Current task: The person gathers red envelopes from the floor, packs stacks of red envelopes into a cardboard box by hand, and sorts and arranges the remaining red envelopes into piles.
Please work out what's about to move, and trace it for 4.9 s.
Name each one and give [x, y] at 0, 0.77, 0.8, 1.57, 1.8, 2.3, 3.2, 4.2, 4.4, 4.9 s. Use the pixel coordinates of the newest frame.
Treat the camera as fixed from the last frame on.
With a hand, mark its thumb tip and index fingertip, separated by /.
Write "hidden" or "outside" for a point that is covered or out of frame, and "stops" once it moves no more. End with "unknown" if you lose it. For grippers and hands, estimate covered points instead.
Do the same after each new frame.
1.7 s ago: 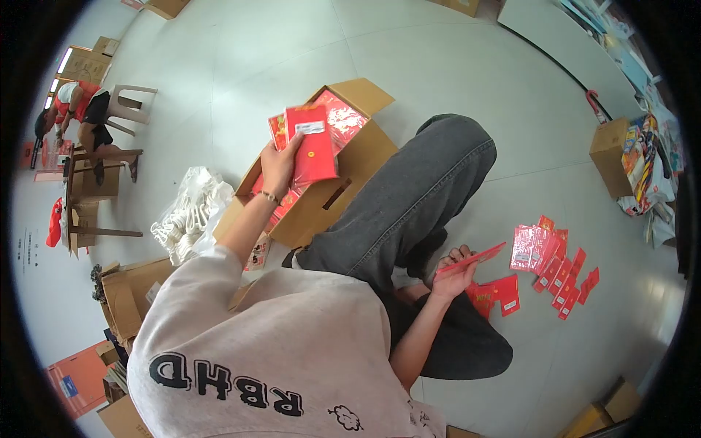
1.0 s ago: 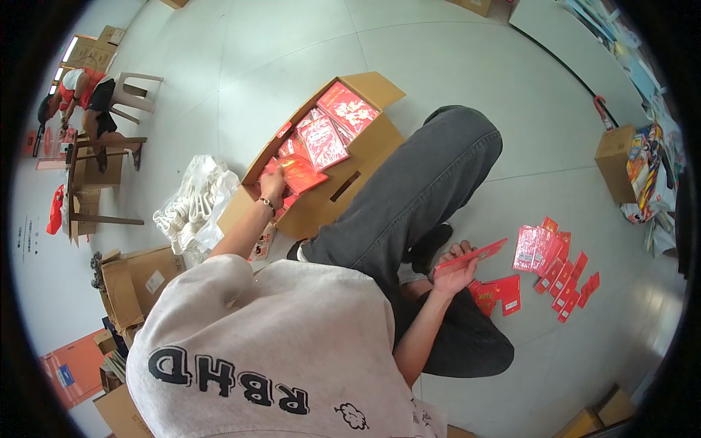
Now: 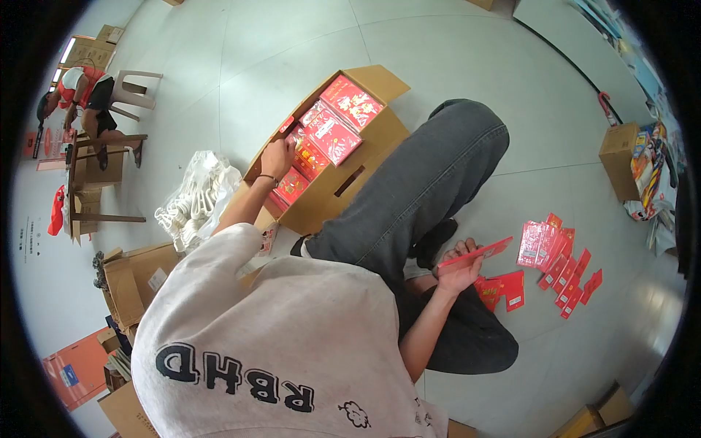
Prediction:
red envelope pack with barcode: [476, 254] [461, 256] [454, 250] [335, 129] [334, 131] hidden hidden hidden hidden hidden
bunch of assorted red envelopes: [490, 292] [490, 292] [490, 292] [490, 292] [490, 292] [486, 284] [473, 287] [476, 283] [476, 283] [477, 277]
left hand: [297, 146]/[292, 146] [378, 188]/[385, 183] [394, 216]/[401, 205] [347, 109]/[347, 123] [350, 109]/[348, 124] [338, 112]/[341, 136] [347, 118]/[346, 133] [349, 118]/[346, 133] [346, 117]/[344, 132] [341, 115]/[340, 129]
right hand: [484, 257]/[475, 250] [466, 263]/[473, 238] [454, 257]/[464, 232] [483, 246]/[483, 239] [485, 246]/[484, 242] [478, 287]/[500, 292] [487, 297]/[497, 281] [471, 293]/[486, 283] [468, 292]/[489, 284] [468, 290]/[491, 276]

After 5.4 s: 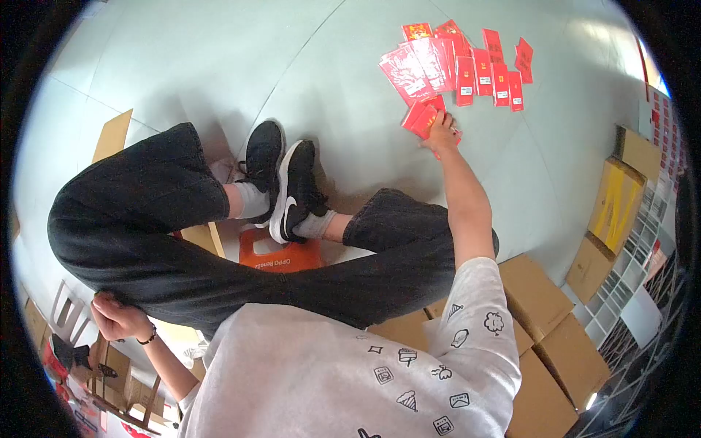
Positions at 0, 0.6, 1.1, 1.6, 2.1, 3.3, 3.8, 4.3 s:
bunch of assorted red envelopes: [425, 117] [388, 140] [375, 143] [371, 142] [281, 248] [294, 203] [282, 202] [282, 208]
left hand: [91, 301]/[111, 300] [98, 296]/[108, 285] [98, 298]/[111, 291] [98, 290]/[110, 285] [291, 220]/[253, 143] [270, 202]/[272, 186] [130, 307]/[129, 298] [164, 290]/[149, 286]
right hand: [421, 143]/[441, 113] [375, 162]/[403, 132] [359, 161]/[387, 144] [363, 140]/[373, 121] [285, 245]/[266, 213] [294, 194]/[310, 162] [305, 170]/[279, 173] [305, 180]/[276, 178]

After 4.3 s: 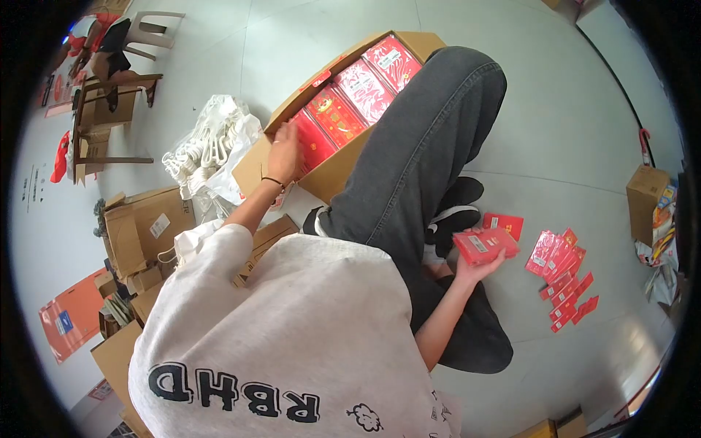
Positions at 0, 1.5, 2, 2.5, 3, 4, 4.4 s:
bunch of assorted red envelopes: [485, 244] [493, 252] [488, 247] [500, 253] [495, 248] [482, 240] [483, 241]
left hand: [299, 147]/[294, 128] [297, 139]/[302, 141] [311, 150]/[303, 155] [460, 293]/[485, 253] [358, 165]/[368, 155] [354, 140]/[352, 116] [351, 129]/[345, 121]
right hand: [507, 249]/[490, 226] [515, 262]/[503, 237] [511, 257]/[496, 230] [497, 276]/[491, 223] [515, 254]/[506, 229] [498, 238]/[491, 227] [501, 242]/[491, 224]

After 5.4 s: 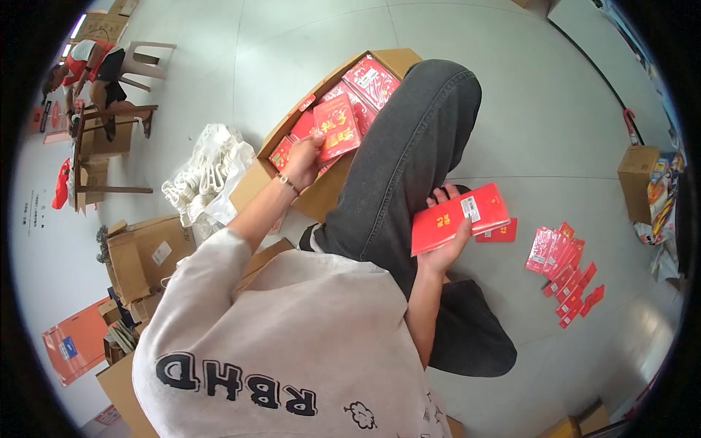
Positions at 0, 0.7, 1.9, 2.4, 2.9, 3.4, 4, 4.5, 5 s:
red envelope with gold emblem: [498, 231] [498, 231] [498, 231] [526, 225] [550, 249] [552, 243] hidden hidden hidden
stack of glossy red envelope packs: [547, 252] [547, 252] [547, 252] [547, 252] [557, 248] [557, 242] [544, 231] [460, 270] [477, 246]
left hand: [323, 134]/[330, 132] [425, 243]/[438, 194] [370, 91]/[375, 104] [429, 110]/[419, 122] [439, 101]/[419, 116] [428, 100]/[409, 111] [433, 105]/[422, 114] [512, 267]/[513, 262] [490, 235]/[489, 246]
right hand: [470, 218]/[466, 188] [486, 272]/[492, 183] [489, 238]/[489, 254] [517, 234]/[535, 235] [541, 257]/[570, 258] [544, 253]/[572, 247] [543, 228]/[550, 228] [477, 277]/[477, 255] [490, 256]/[489, 243]

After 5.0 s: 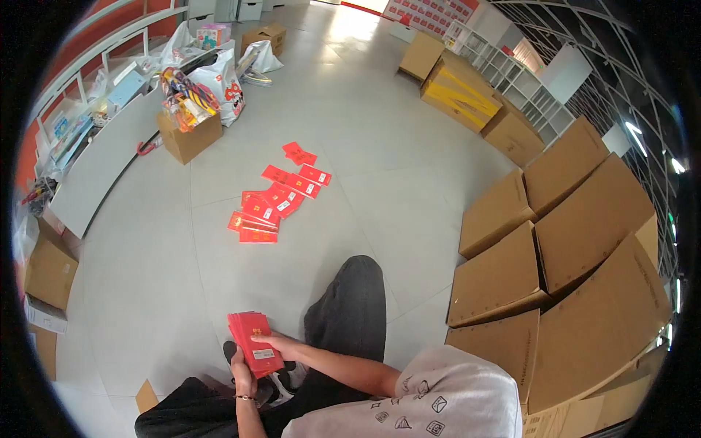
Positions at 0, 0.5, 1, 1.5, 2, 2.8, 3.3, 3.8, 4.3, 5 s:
stack of glossy red envelope packs: [255, 343] [265, 318] [248, 337] [251, 345] [244, 341] [246, 341] [243, 336] [239, 338] [226, 346] [224, 343]
left hand: [234, 345]/[247, 338] [200, 354]/[190, 344] [217, 345]/[214, 342] [234, 343]/[238, 342] [227, 343]/[224, 343] [232, 342]/[235, 348] [216, 347]/[198, 329] [213, 342]/[192, 331] [214, 342]/[192, 332] [204, 343]/[194, 339]
right hand: [252, 338]/[246, 337] [264, 317]/[258, 316] [256, 329]/[252, 327] [252, 338]/[246, 335] [254, 328]/[250, 325] [253, 331]/[247, 329] [258, 319]/[251, 318] [261, 316]/[256, 315] [260, 315]/[256, 316] [256, 321]/[240, 327]

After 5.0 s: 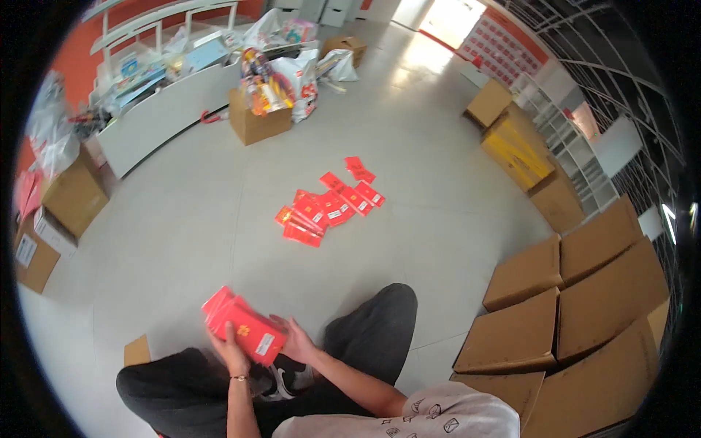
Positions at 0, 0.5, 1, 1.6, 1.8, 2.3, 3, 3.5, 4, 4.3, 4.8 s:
stack of glossy red envelope packs: [246, 328] [251, 332] [260, 342] outside [183, 434] [171, 422] [158, 408] stops
left hand: [229, 323]/[218, 316] [242, 325]/[229, 320] [250, 353]/[226, 340] outside outside/[178, 434] [166, 425]/[168, 433] [172, 428]/[149, 405] [168, 433]/[146, 409] [152, 407]/[133, 375] [150, 408]/[133, 382] [164, 409]/[154, 398]
right hand: [287, 316]/[268, 318] [277, 321]/[268, 320] [267, 342]/[259, 337] [245, 340]/[234, 343] [251, 348]/[243, 352] [260, 350]/[255, 355] [259, 349]/[252, 352] [259, 348]/[250, 351] [259, 350]/[255, 348] stops

